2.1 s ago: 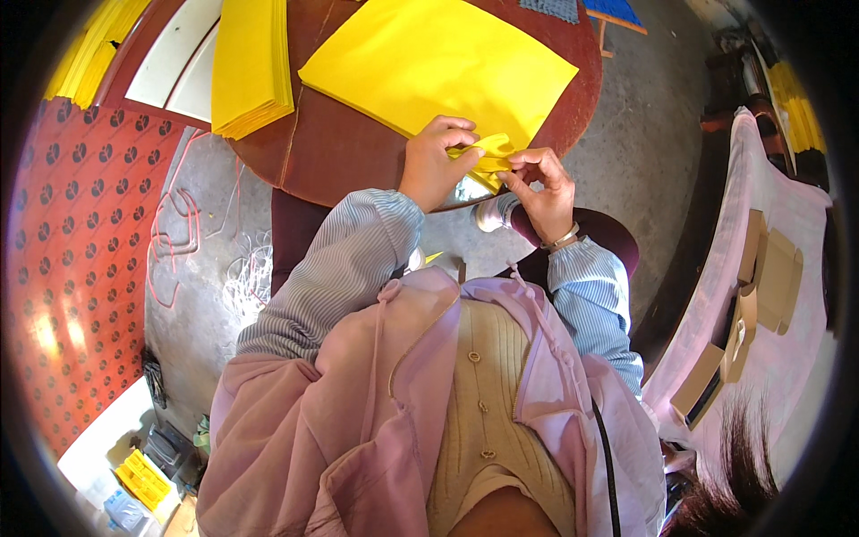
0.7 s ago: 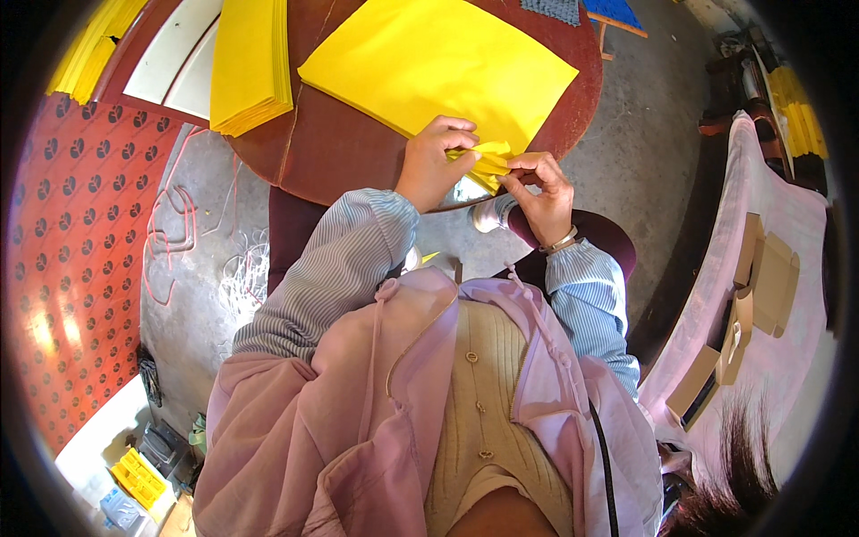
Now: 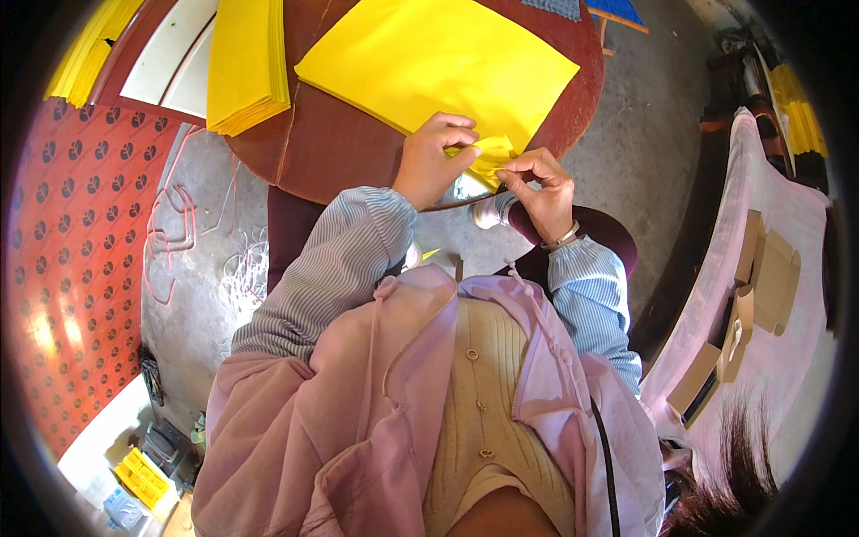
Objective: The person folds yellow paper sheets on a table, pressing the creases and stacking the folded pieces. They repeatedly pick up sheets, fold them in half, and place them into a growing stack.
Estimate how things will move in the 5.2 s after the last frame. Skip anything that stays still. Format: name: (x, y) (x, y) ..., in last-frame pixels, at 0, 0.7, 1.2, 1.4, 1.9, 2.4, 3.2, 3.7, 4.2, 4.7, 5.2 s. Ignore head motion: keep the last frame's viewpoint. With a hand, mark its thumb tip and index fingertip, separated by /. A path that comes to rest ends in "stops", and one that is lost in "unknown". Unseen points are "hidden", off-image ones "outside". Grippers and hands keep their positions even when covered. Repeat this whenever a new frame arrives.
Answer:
left hand: (473, 152)/(474, 144) (477, 150)/(473, 141) (469, 154)/(473, 144) (469, 153)/(473, 143) (468, 163)/(477, 147) (477, 172)/(485, 155) (472, 164)/(468, 151) (474, 152)/(468, 141) (474, 151)/(470, 141) (469, 151)/(470, 140) (471, 159)/(473, 144)
right hand: (501, 175)/(505, 166) (503, 175)/(506, 164) (502, 171)/(504, 163) (500, 172)/(504, 164) (500, 172)/(504, 165) (534, 140)/(535, 132) (555, 18)/(564, 4) (504, 188)/(499, 168) (504, 174)/(504, 162) (503, 167)/(503, 160) (503, 167)/(503, 160)

